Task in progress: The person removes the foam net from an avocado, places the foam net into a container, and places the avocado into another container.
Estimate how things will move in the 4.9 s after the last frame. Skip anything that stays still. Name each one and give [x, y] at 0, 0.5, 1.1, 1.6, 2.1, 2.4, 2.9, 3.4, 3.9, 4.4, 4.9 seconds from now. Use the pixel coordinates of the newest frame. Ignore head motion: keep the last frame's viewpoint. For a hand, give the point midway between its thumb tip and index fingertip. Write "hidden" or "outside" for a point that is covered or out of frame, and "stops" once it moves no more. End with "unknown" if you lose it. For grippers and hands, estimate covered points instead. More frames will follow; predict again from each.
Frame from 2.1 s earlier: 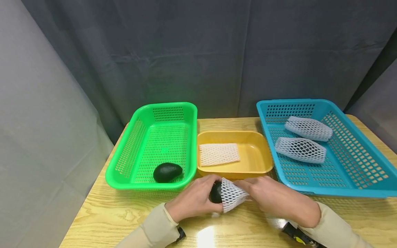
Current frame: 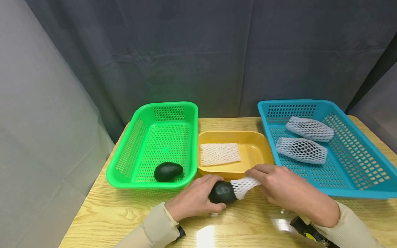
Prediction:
white foam net: [245, 185] [246, 182] [244, 174] [241, 168] [235, 159] [233, 154] [228, 143] [223, 139] [215, 138] [214, 138] [211, 144]
right hand: [258, 177] [258, 173] [258, 168] [252, 166] [247, 157] [244, 154] [240, 144] [229, 139] [225, 140] [223, 139] [222, 145]

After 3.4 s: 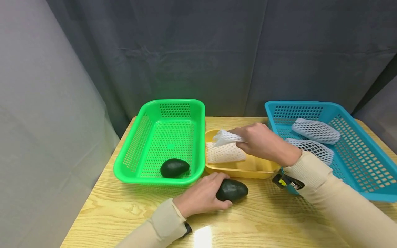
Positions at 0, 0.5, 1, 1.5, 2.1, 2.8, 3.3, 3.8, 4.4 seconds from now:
white foam net: [230, 138] [221, 136] [219, 136] [217, 142] [217, 148] [216, 151] [216, 151] [223, 155] [223, 155]
right hand: [236, 138] [231, 138] [229, 138] [228, 144] [229, 150] [229, 159] [227, 159] [227, 152] [234, 156]

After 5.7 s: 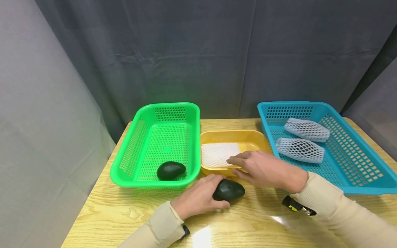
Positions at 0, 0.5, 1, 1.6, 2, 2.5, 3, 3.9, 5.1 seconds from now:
dark green avocado: [228, 191] [229, 191] [228, 190] [231, 189] [229, 186] [224, 179] [217, 172] [194, 163] [169, 159]
left hand: [232, 189] [233, 191] [232, 188] [235, 187] [234, 183] [228, 177] [222, 171] [200, 162] [175, 158]
right hand: [237, 166] [236, 170] [235, 171] [236, 169] [234, 165] [229, 160] [222, 156] [204, 153] [191, 150]

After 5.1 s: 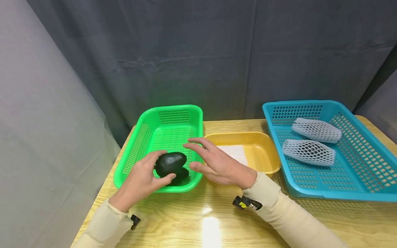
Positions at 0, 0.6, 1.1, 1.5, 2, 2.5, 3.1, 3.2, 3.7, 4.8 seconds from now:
dark green avocado: [171, 163] [161, 163] [157, 162] [154, 163] [152, 163] [156, 168] [158, 173] stops
left hand: [177, 162] [167, 161] [164, 160] [161, 163] [158, 163] [163, 168] [165, 171] [165, 170] [164, 167] [170, 154]
right hand: [193, 155] [191, 155] [189, 157] [187, 158] [184, 160] [184, 160] [185, 160] [186, 160] [188, 159] [209, 150]

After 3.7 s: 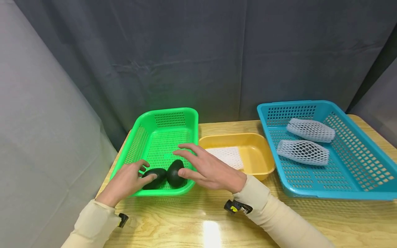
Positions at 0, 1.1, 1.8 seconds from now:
left hand: [160, 170] [165, 157] unknown
right hand: [183, 161] [204, 153] unknown

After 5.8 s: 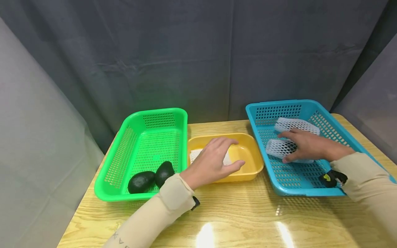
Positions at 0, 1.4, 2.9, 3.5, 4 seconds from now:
avocado wrapped in white foam net: [289, 149] [289, 151] [289, 150] [291, 140] hidden
left hand: [245, 152] [265, 150] [272, 148] [266, 148] unknown
right hand: [282, 148] [286, 151] [287, 149] [290, 139] unknown

